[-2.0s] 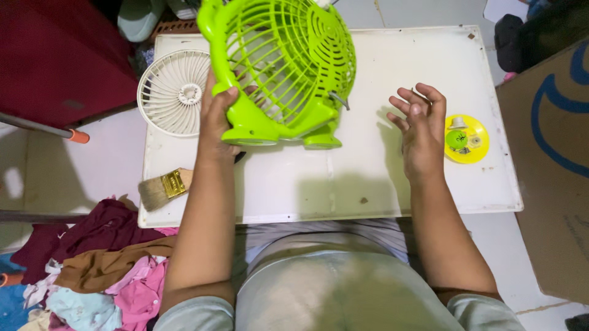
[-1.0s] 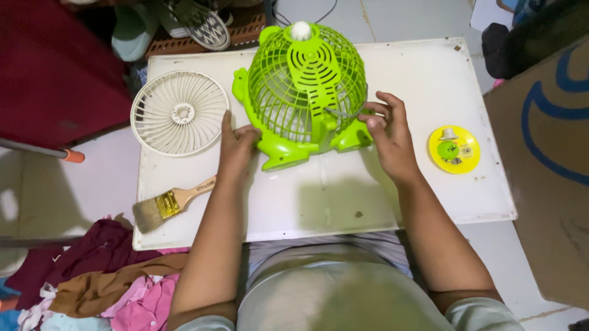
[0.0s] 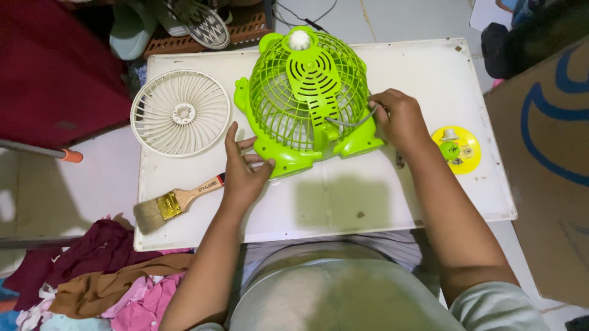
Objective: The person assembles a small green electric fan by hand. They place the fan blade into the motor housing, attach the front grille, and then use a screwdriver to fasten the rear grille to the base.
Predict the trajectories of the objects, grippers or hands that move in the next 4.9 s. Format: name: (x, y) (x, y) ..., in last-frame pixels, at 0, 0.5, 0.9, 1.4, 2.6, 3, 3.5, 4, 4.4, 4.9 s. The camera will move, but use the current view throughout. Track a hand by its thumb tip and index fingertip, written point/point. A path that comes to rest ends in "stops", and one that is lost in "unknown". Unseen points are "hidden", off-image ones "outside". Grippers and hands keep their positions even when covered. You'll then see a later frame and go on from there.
green plastic electric fan: (306, 97) (308, 101) (311, 102) (313, 104) (312, 108) stops
grey power cord: (364, 119) (375, 126) (388, 135) (394, 141) (397, 127) stops
left hand: (271, 162)/(234, 124) (273, 167)/(237, 126) (277, 168)/(241, 128) (275, 166)/(242, 128) stops
right hand: (376, 107)/(372, 101) (389, 119)/(383, 113) (408, 131)/(402, 128) (401, 166)/(402, 141) (466, 142)/(468, 133) (482, 150)/(480, 138) (455, 161)/(460, 158) (462, 150)/(465, 149) (382, 166)/(384, 162) (374, 166)/(374, 160)

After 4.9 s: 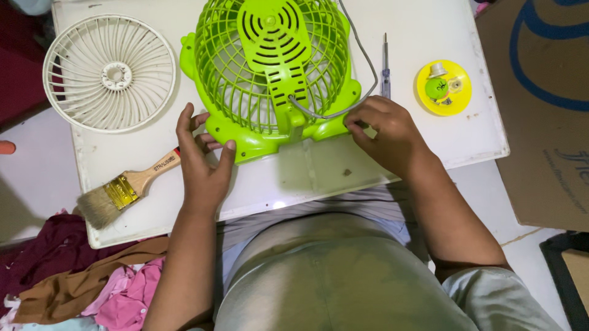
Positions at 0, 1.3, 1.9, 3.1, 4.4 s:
right hand: (353, 128)/(352, 123) (390, 235)/(388, 226) (489, 85)/(494, 82) (455, 102)/(458, 99) (425, 88)/(430, 90)

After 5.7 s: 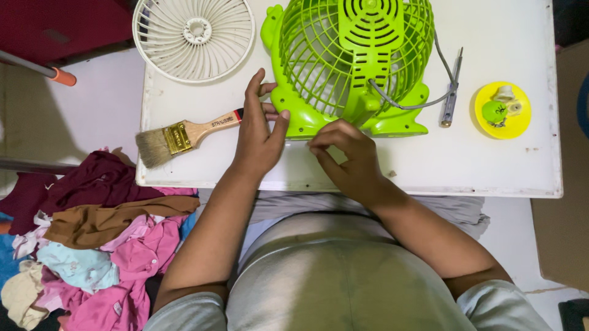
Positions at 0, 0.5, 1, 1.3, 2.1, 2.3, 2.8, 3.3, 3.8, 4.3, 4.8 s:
screwdriver with clear blue handle: (453, 89) (453, 89) (453, 89) (453, 89) (453, 83) (501, 100) (434, 116) (409, 114) (421, 105) (423, 104) (418, 109)
small metal screw: (308, 143) (301, 129) (303, 131) hidden hidden hidden hidden hidden hidden hidden hidden
left hand: (286, 113)/(259, 70) (287, 113)/(259, 70) (287, 115)/(260, 72) (282, 117)/(252, 75) (286, 141)/(237, 91) (280, 138)/(233, 91) (243, 122)/(202, 86) (368, 132)/(359, 80) (408, 113)/(443, 58) (418, 120)/(449, 71) (417, 115)/(451, 76)
right hand: (312, 148)/(313, 143) (302, 132)/(303, 128) (309, 141)/(304, 131) (430, 124)/(443, 116) (462, 100)/(474, 93) (544, 80)/(540, 85) (473, 105)/(467, 99) (418, 103)/(426, 96) (434, 93)/(431, 75) (433, 96)/(445, 80) (426, 96)/(451, 81)

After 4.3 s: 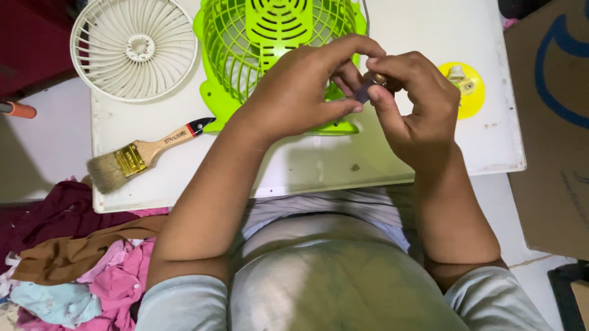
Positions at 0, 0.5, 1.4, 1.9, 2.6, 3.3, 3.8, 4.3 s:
screwdriver with clear blue handle: (364, 92) (361, 97) (363, 95) (362, 102) (362, 106) (363, 106) (364, 105) (355, 110)
left hand: (359, 108)/(378, 58) (358, 103)/(380, 62) (359, 106)/(382, 59) (363, 117)/(377, 76) (368, 123)/(376, 92) (328, 34)/(335, 0) (367, 115)/(383, 64) (368, 114)/(380, 81)
right hand: (370, 83)/(376, 67) (365, 84)/(384, 67) (379, 81)/(378, 69) (354, 96)/(367, 71) (358, 103)/(379, 85) (365, 97)/(387, 90) (381, 96)/(391, 91) (357, 104)/(377, 98)

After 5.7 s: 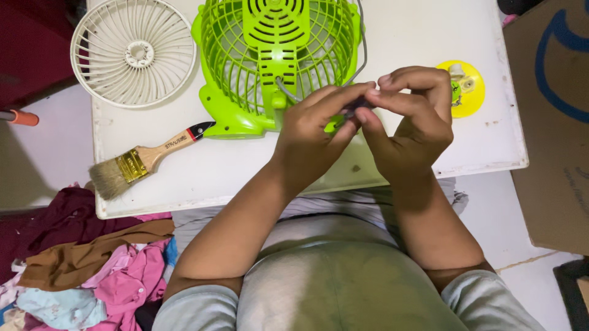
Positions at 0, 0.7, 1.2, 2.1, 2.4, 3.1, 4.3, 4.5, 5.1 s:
screwdriver with clear blue handle: (351, 110) (355, 106) (353, 115) (349, 115) (357, 105) (368, 103) hidden hidden (340, 118)
left hand: (361, 116)/(369, 84) (355, 115)/(359, 68) (365, 119)/(369, 92) (361, 120)/(366, 89) (350, 113)/(356, 68) (359, 113)/(384, 73) (370, 105)/(375, 97) (362, 101)/(372, 81) (367, 95)/(361, 76)
right hand: (355, 104)/(372, 95) (365, 100)/(366, 87) (360, 104)/(377, 97) (353, 108)/(373, 102) (368, 97)/(374, 89) (400, 79)/(397, 75) (357, 111)/(357, 107) (358, 104)/(362, 101) (358, 102)/(359, 108)

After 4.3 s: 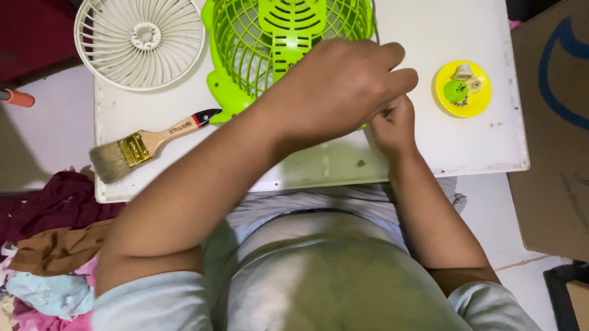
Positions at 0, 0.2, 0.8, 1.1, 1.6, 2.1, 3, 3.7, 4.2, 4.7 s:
screwdriver with clear blue handle: hidden hidden (351, 111) (352, 111) (374, 78) (379, 78) (370, 85) (374, 87) (372, 92) (374, 87)
left hand: (386, 98)/(392, 90) (377, 93)/(389, 72) (382, 87)/(376, 67) (386, 79)/(406, 58) (388, 91)/(398, 71) (379, 68)/(403, 54) (395, 90)/(407, 76) (385, 97)/(393, 65) (394, 100)/(391, 71) (384, 97)/(394, 72)
right hand: (365, 105)/(365, 101) (367, 98)/(371, 95) (368, 96)/(369, 102) (366, 97)/(368, 96) (365, 95)/(367, 91) (364, 94)/(367, 78) (345, 118)/(346, 104) (347, 123)/(346, 107) (343, 120)/(349, 105) (349, 120)/(347, 107)

